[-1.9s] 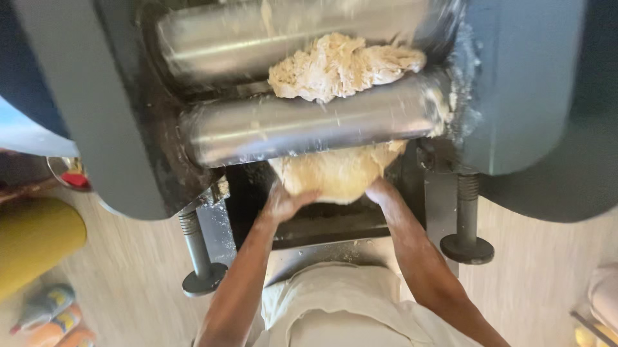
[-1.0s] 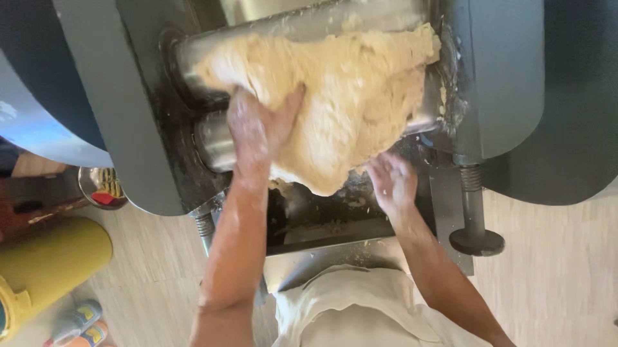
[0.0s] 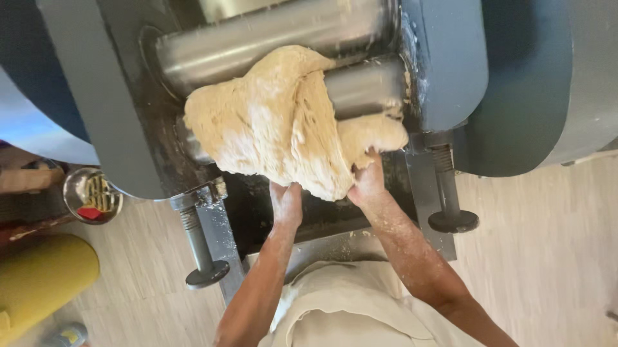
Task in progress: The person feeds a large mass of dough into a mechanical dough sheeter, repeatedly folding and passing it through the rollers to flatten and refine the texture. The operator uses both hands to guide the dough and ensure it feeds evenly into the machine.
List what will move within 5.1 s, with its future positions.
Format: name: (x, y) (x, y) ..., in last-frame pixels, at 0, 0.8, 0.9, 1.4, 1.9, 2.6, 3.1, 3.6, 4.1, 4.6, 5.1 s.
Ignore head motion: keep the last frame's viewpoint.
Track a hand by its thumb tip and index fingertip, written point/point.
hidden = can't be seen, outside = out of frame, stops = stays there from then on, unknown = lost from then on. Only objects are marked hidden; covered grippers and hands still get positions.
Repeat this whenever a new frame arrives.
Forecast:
large pale dough mass: (285, 123) (285, 92) (282, 91) (275, 106) (278, 105) (274, 105) (294, 126) (288, 94) (289, 100) (276, 114) (274, 120)
left hand: (299, 182)/(288, 165) (306, 198)/(307, 188) (312, 193)/(309, 181) (314, 158)/(310, 142) (306, 163)/(299, 158) (301, 163)/(295, 164) (260, 160)/(241, 142) (291, 143)/(276, 133) (274, 188)/(259, 163) (278, 173)/(253, 158) (266, 183)/(258, 159)
right hand: (358, 139)/(345, 130) (349, 119)/(330, 105) (349, 118)/(327, 103) (349, 149)/(337, 151) (337, 128)/(321, 117) (344, 158)/(327, 152) (360, 175)/(360, 166) (328, 161)/(357, 131) (329, 129)/(301, 121) (332, 156)/(297, 151) (371, 159)/(376, 146)

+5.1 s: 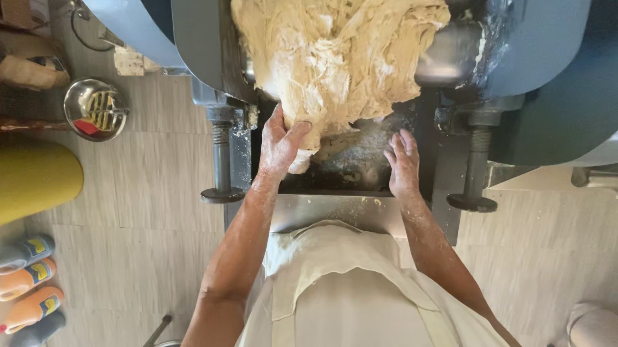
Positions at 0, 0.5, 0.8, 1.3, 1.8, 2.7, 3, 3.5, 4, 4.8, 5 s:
large pale dough mass: (333, 63) (327, 61) (332, 62) (343, 59) (340, 53) (359, 69) (361, 63) (369, 68) (365, 81) (337, 90) (338, 85)
left hand: (306, 124)/(302, 101) (309, 135)/(296, 119) (322, 122)/(320, 109) (320, 77)/(316, 71) (311, 104)/(281, 69) (341, 93)/(306, 51) (333, 85)/(308, 46) (310, 81)/(291, 47) (298, 112)/(298, 113) (307, 91)/(313, 91) (304, 87)/(309, 87)
right hand: (398, 141)/(402, 132) (414, 97)/(408, 83) (419, 96)/(403, 82) (405, 99)/(434, 75) (374, 102)/(414, 80) (394, 92)/(452, 64) (398, 91)/(452, 61) (415, 124)/(455, 105) (410, 110)/(399, 107) (360, 101)/(351, 95) (372, 111)/(368, 107)

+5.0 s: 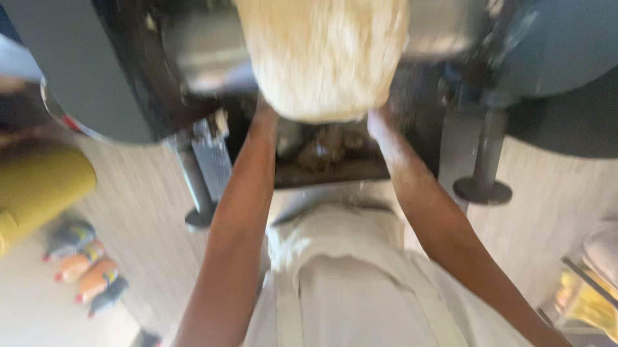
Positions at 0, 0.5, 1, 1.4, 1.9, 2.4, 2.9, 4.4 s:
large pale dough mass: (323, 56) (314, 67) (315, 67) (320, 63) (307, 68) (310, 68) (307, 62) (329, 40)
left hand: (283, 68)/(290, 64) (289, 82)/(295, 76) (285, 83)/(289, 76) (279, 84)/(283, 75) (262, 92)/(269, 86) (267, 109)/(281, 103) (271, 108)/(281, 98) (318, 107)/(317, 89)
right hand: (367, 81)/(364, 75) (363, 96)/(357, 86) (360, 98)/(360, 85) (377, 82)/(376, 69) (363, 92)/(368, 82) (345, 115)/(336, 100) (348, 105)/(347, 93) (324, 121)/(331, 101)

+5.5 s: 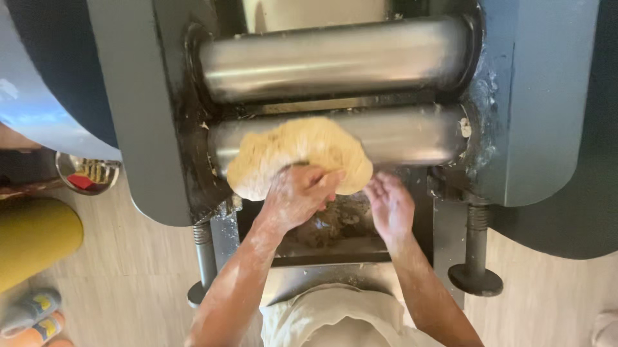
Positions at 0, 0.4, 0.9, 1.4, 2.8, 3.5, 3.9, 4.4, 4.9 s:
large pale dough mass: (299, 154) (302, 136) (299, 136) (301, 116) (331, 139) (345, 129) (338, 119) (333, 126) (331, 131)
left hand: (336, 179)/(328, 195) (320, 137)/(314, 149) (253, 209)/(251, 197) (272, 199)/(232, 177) (291, 212)/(271, 169) (310, 194)/(278, 160) (301, 186)/(290, 162) (272, 176)/(270, 155) (260, 170)/(267, 159)
right hand: (378, 179)/(368, 167) (356, 124)/(341, 120) (407, 187)/(392, 172) (393, 160)/(377, 138) (424, 153)/(417, 125) (426, 157)/(417, 139) (430, 159)/(415, 133) (421, 154)/(404, 132) (372, 181)/(395, 139)

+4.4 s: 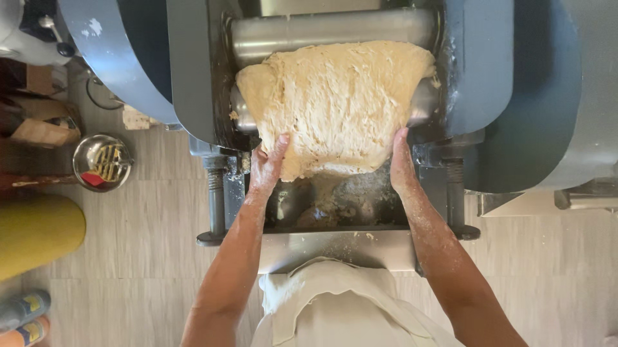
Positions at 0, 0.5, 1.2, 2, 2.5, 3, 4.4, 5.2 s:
large pale dough mass: (333, 106) (331, 103) (326, 108) (328, 106) (333, 106) (345, 94) (350, 111) (341, 125)
left hand: (284, 138)/(281, 130) (274, 130)/(279, 132) (274, 129)/(266, 124) (292, 133)/(270, 120) (310, 142)/(275, 114) (282, 124)/(281, 114) (291, 171)/(296, 173) (294, 134)/(292, 133)
right hand: (405, 130)/(392, 121) (365, 142)/(383, 114) (349, 163)/(388, 133) (368, 147)/(372, 131) (361, 148)/(391, 113) (381, 130)/(406, 105) (399, 133)/(392, 126) (350, 138)/(344, 130)

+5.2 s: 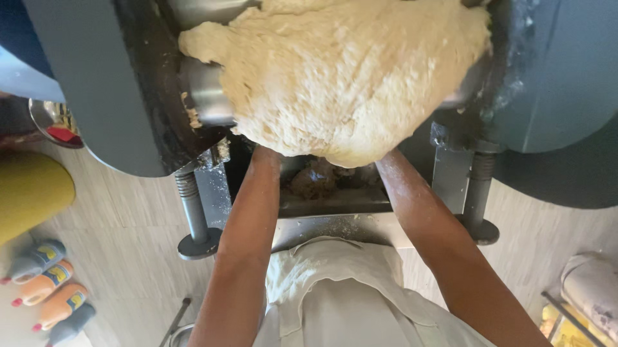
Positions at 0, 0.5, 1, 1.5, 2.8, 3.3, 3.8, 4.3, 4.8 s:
large pale dough mass: (343, 75) (332, 83) (317, 81) (310, 68) (301, 81) (316, 70) (312, 73) (315, 61) (321, 65)
left hand: (284, 86)/(282, 81) (278, 105)/(288, 101) (283, 103)/(296, 98) (276, 114)/(276, 106) (262, 116)/(276, 112) (278, 130)/(275, 126) (280, 129)/(285, 120) (291, 118)/(283, 99) (292, 148)/(271, 110)
right hand: (354, 99)/(347, 83) (331, 121)/(326, 107) (339, 121)/(332, 108) (350, 109)/(348, 98) (329, 145)/(321, 140) (355, 122)/(346, 113) (336, 143)/(327, 132) (347, 114)/(343, 100) (346, 120)/(341, 105)

